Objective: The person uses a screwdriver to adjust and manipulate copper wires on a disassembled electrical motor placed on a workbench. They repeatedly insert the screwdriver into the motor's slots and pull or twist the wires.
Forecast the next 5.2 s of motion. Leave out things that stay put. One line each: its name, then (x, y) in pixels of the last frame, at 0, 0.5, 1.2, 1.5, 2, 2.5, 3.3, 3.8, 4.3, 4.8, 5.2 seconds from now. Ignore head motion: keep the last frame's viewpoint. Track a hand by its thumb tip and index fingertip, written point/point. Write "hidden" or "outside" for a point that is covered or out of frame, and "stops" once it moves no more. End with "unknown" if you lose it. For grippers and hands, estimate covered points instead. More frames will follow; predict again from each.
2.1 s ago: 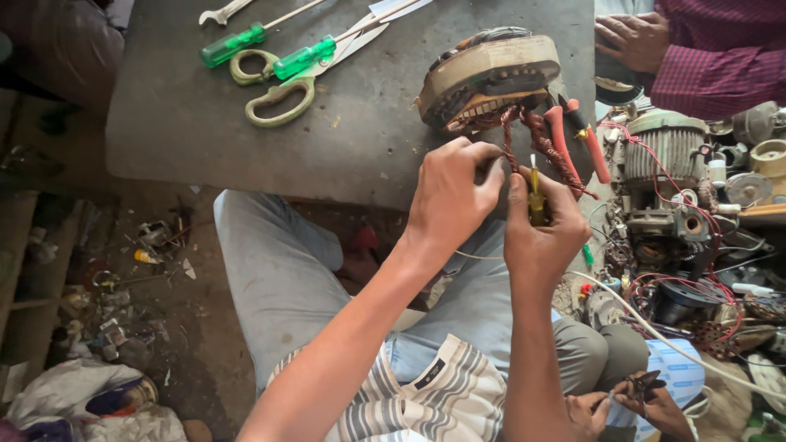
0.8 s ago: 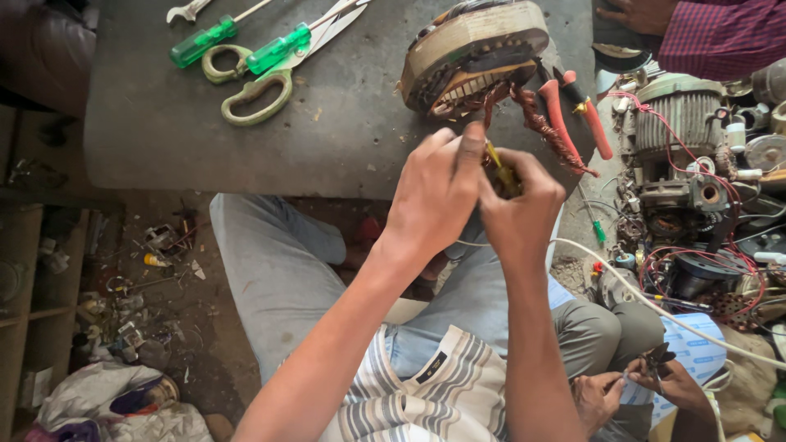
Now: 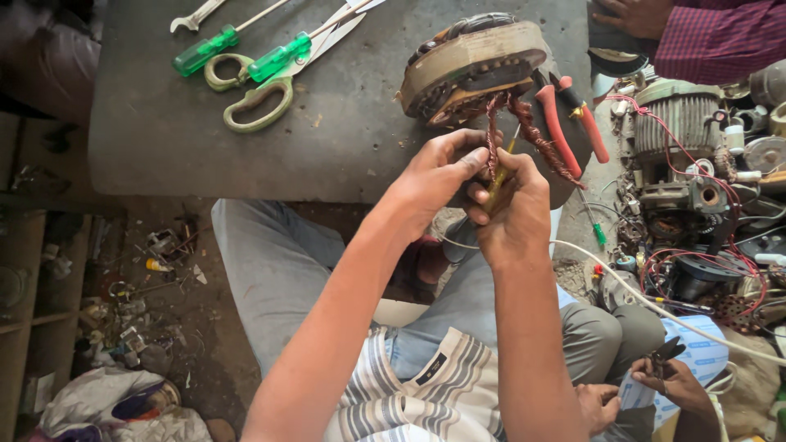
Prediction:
small yellow screwdriver: (501, 176) (500, 177) (494, 188) (501, 189) (497, 188) (547, 181) (539, 168) (528, 233) (508, 159) (477, 129) (475, 128)
left hand: (489, 151)/(502, 149) (494, 148)/(503, 158) (486, 145)/(478, 150) (487, 146)/(483, 145) (487, 123)/(490, 143) (494, 122)/(504, 138) (492, 126)/(507, 144) (494, 135)/(502, 147) (491, 143)/(495, 138) (443, 103)/(450, 25) (438, 102)/(442, 31)
right hand: (507, 154)/(493, 156) (502, 166)/(486, 175) (483, 175)/(493, 151) (490, 169)/(522, 132) (496, 155)/(510, 140) (508, 158)/(500, 149) (508, 150)/(493, 160) (516, 205)/(483, 207) (509, 182)/(523, 158) (481, 142)/(480, 113) (468, 131)/(474, 104)

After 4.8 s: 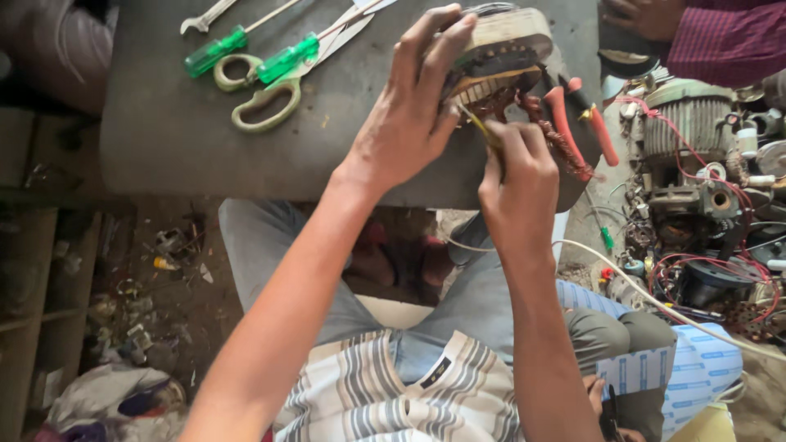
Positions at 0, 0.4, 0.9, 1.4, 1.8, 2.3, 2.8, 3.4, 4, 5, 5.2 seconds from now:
small yellow screwdriver: (484, 130) (483, 129) (483, 131) (476, 129) (482, 115) (483, 113) (494, 137) (486, 149) (494, 145) (483, 136) (482, 131)
motor stator with copper wires: (484, 58) (487, 60) (490, 59) (486, 56) (486, 53) (483, 58) (486, 60) (491, 61) (498, 67) (493, 62) (492, 59)
left hand: (451, 104)/(459, 26) (445, 103)/(450, 32) (449, 107)/(453, 35) (444, 106)/(447, 34) (445, 107)/(446, 35) (447, 107)/(442, 36) (444, 103)/(452, 33) (449, 113)/(458, 39) (455, 116)/(458, 44) (453, 113)/(458, 41) (451, 112)/(460, 38)
right hand: (488, 143)/(488, 115) (475, 132)/(481, 106) (472, 124)/(479, 105) (467, 116)/(470, 100) (470, 94)/(473, 79) (469, 115)/(477, 94) (487, 134)/(492, 117) (485, 144)/(487, 135) (490, 132)/(491, 131) (480, 140)/(488, 125) (477, 135)/(481, 118)

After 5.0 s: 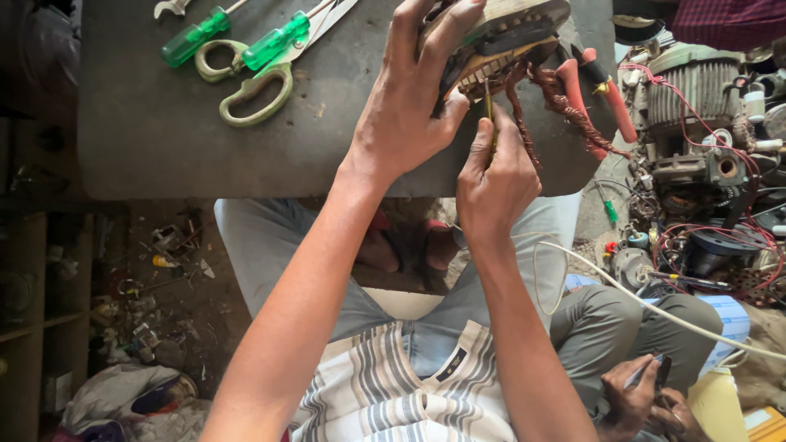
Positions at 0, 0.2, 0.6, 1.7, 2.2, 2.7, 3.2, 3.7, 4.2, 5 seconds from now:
small yellow screwdriver: (490, 117) (489, 111) (488, 106) (498, 126) (495, 114) (523, 106) (496, 102) (532, 152) (543, 145) (544, 141)
left hand: (457, 94)/(463, 14) (456, 93)/(465, 10) (454, 94)/(466, 9) (461, 98)/(477, 10) (461, 96)/(475, 9) (465, 97)/(477, 7) (463, 96)/(478, 7) (461, 96)/(477, 6) (478, 148)/(466, 106) (515, 118)/(520, 94)
right hand: (487, 121)/(495, 104) (484, 116)/(487, 98) (489, 114)/(490, 96) (494, 123)/(497, 101) (493, 114)/(496, 92) (514, 112)/(522, 95) (482, 99)/(489, 86) (510, 125)/(509, 121) (535, 125)/(538, 118) (523, 135)/(530, 126)

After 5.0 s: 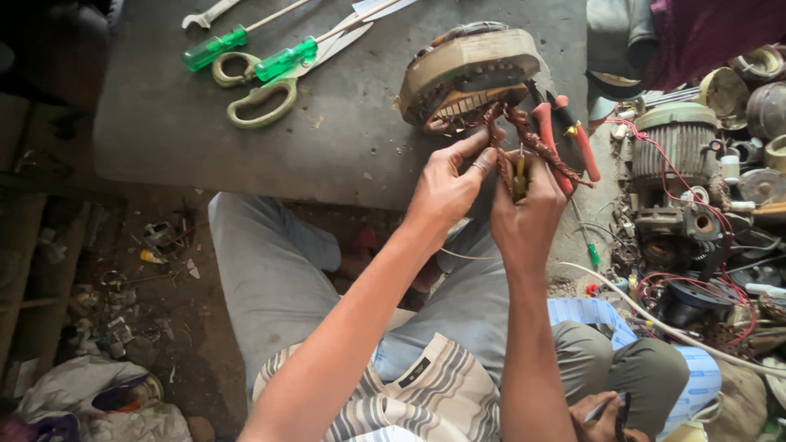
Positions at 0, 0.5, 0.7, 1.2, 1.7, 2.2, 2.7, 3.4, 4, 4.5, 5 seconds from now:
small yellow screwdriver: (521, 173) (520, 174) (519, 184) (510, 163) (506, 188) (531, 175) (516, 172) (505, 194) (505, 195) (503, 200) (508, 176)
motor stator with copper wires: (469, 77) (469, 77) (469, 77) (469, 77) (469, 77) (469, 77) (469, 77) (469, 82) (467, 84) (469, 98) (458, 64)
left hand: (496, 150)/(503, 130) (493, 153)/(503, 135) (496, 151)/(504, 134) (492, 151)/(494, 146) (488, 153)/(500, 146) (475, 139)/(493, 154) (491, 145)/(501, 156) (481, 163)/(470, 160) (459, 165)/(465, 144) (474, 162)/(471, 152) (479, 150)/(483, 134)
right hand: (503, 166)/(509, 159) (492, 168)/(494, 164) (490, 175)/(490, 171) (501, 146)/(507, 134) (502, 173)/(500, 144) (506, 162)/(495, 159) (501, 163)/(483, 171) (482, 176)/(476, 181) (486, 179)/(473, 190) (486, 183)/(473, 195) (494, 160)/(477, 178)

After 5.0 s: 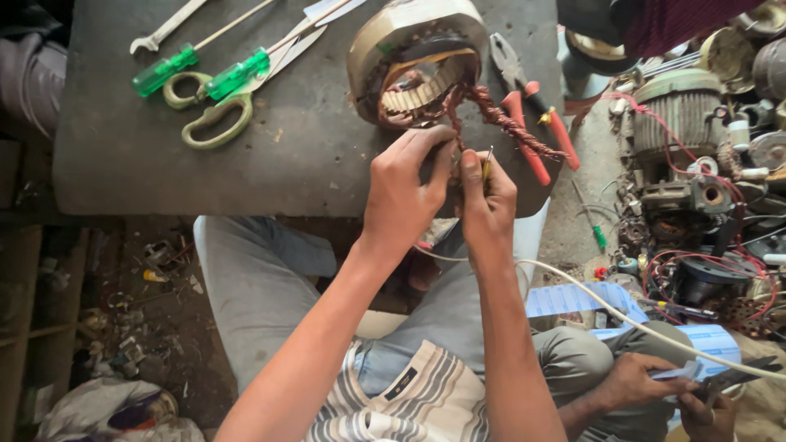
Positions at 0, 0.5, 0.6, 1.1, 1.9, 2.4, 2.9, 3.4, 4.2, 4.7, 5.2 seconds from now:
small yellow screwdriver: (486, 171) (489, 164) (489, 167) (499, 173) (502, 171) (473, 173) (439, 175) (462, 168) (463, 165) (461, 161) (449, 155)
motor stator with copper wires: (416, 61) (416, 59) (418, 60) (422, 70) (424, 70) (429, 74) (436, 73) (440, 82) stops
left hand: (450, 147)/(452, 131) (440, 170)/(459, 131) (441, 165)/(462, 132) (452, 172)/(470, 151) (456, 171)/(466, 155) (448, 246)/(472, 206) (416, 130)/(374, 37) (429, 161)/(392, 60) (428, 157)/(391, 60) stops
right hand: (471, 155)/(455, 175) (476, 154)/(457, 171) (475, 155)/(457, 172) (484, 159)/(463, 178) (492, 161)/(469, 181) (512, 185)/(486, 200) (425, 178)/(437, 143) (451, 160)/(458, 131) (453, 158)/(460, 133) (450, 153)/(456, 130) (442, 148)/(450, 139)

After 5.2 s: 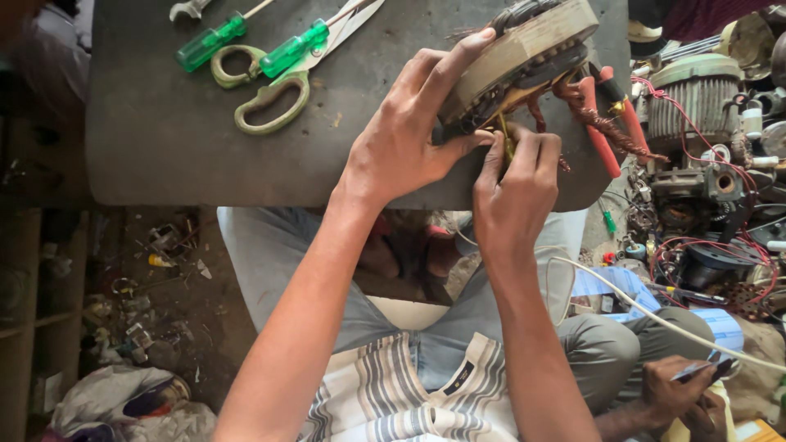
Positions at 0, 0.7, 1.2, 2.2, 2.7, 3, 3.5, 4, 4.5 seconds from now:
small yellow screwdriver: (507, 144) (510, 139) (515, 141) (526, 148) (533, 136) (562, 145) (532, 194) (525, 151) (526, 142)
right hand: (500, 136)/(509, 126) (502, 134)/(512, 131) (512, 133)/(515, 133) (515, 129)/(532, 110) (526, 108)/(535, 99) (560, 123)/(569, 117) (518, 171)/(548, 158) (512, 144)/(521, 120) (516, 137)/(520, 115)

